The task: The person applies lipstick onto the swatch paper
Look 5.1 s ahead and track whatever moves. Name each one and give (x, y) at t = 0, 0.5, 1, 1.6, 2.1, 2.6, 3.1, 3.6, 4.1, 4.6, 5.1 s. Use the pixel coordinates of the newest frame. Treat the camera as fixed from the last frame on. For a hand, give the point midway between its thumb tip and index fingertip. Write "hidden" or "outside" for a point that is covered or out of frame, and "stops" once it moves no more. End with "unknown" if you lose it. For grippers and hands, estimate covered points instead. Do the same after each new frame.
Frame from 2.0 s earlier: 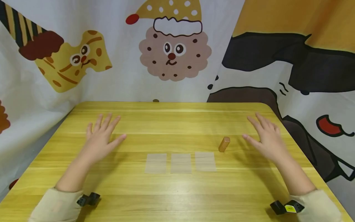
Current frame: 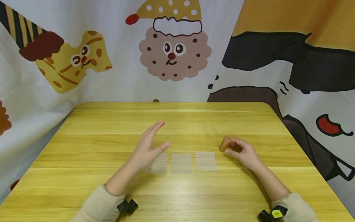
rose-gold lipstick tube: (223, 149) (223, 148) (220, 148) (212, 149) (208, 151) (205, 155) (202, 159) (200, 162) (200, 161) (202, 158) (203, 158)
rose-gold lipstick cap: (225, 142) (225, 142) (222, 142) (213, 141) (207, 144) (203, 149) (197, 153) (194, 156) (192, 155) stops
left hand: (167, 132) (177, 133) (181, 132) (182, 133) (187, 139) (193, 147) (196, 153) (196, 156) (195, 156) stops
right hand: (228, 147) (226, 151) (222, 150) (214, 149) (209, 152) (206, 156) (202, 162) (201, 165) (201, 163) stops

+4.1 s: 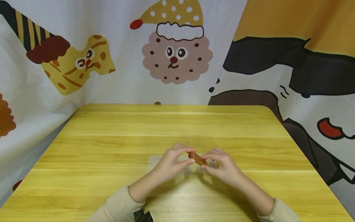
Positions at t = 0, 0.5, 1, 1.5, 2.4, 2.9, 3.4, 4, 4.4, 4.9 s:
rose-gold lipstick tube: (202, 162) (204, 160) (205, 160) (205, 156) stops
rose-gold lipstick cap: (194, 157) (193, 155) (194, 155) (183, 142) (152, 122) (142, 120) (138, 122) (137, 127) (138, 131) (139, 136)
left hand: (196, 158) (195, 157) (194, 156) (183, 143) (151, 121) (141, 118) (138, 120) (138, 125) (140, 129) (140, 134)
right hand: (202, 165) (204, 162) (204, 163) (208, 160) stops

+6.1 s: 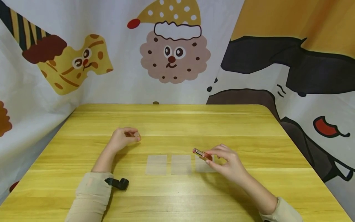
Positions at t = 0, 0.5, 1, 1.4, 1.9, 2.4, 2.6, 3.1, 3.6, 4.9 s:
rose-gold lipstick tube: (202, 155) (203, 155) (203, 154) (203, 154) (203, 155) (202, 155) (202, 157) (200, 158) (199, 161) (198, 163)
left hand: (139, 135) (139, 128) (146, 123) (160, 129) (176, 139) (187, 149) (190, 152) (195, 157) (196, 160) (196, 164)
right hand: (206, 160) (206, 160) (207, 159) (207, 159) (207, 160) (206, 161) (205, 161) (204, 163) (202, 165) (200, 167)

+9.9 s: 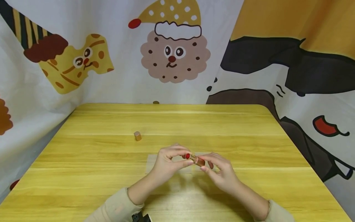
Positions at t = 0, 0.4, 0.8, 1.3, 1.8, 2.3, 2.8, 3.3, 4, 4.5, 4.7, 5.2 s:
rose-gold lipstick tube: (196, 160) (196, 160) (197, 161) (196, 160) (196, 160) (194, 156) (193, 152) (190, 148) (181, 147) (173, 150) (171, 151) (167, 152)
left hand: (194, 160) (194, 161) (195, 161) (194, 161) (194, 160) (191, 157) (180, 151) (163, 152) (154, 159) (153, 159) stops
right hand: (200, 164) (200, 164) (200, 163) (199, 163) (200, 164) (200, 160) (199, 155) (196, 151) (187, 149) (180, 152) (177, 152) (172, 153)

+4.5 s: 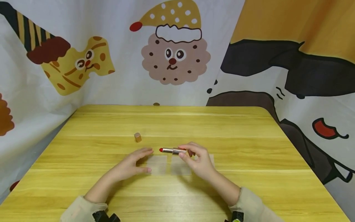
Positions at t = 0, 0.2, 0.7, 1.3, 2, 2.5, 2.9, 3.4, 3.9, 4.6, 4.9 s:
rose-gold lipstick tube: (174, 151) (171, 152) (167, 153) (164, 155) (164, 157) (165, 158) (164, 158) (164, 158) (166, 160) stops
right hand: (180, 153) (177, 153) (173, 154) (168, 156) (167, 157) (166, 158) (165, 159) (164, 159) (166, 161) (169, 161) (171, 159)

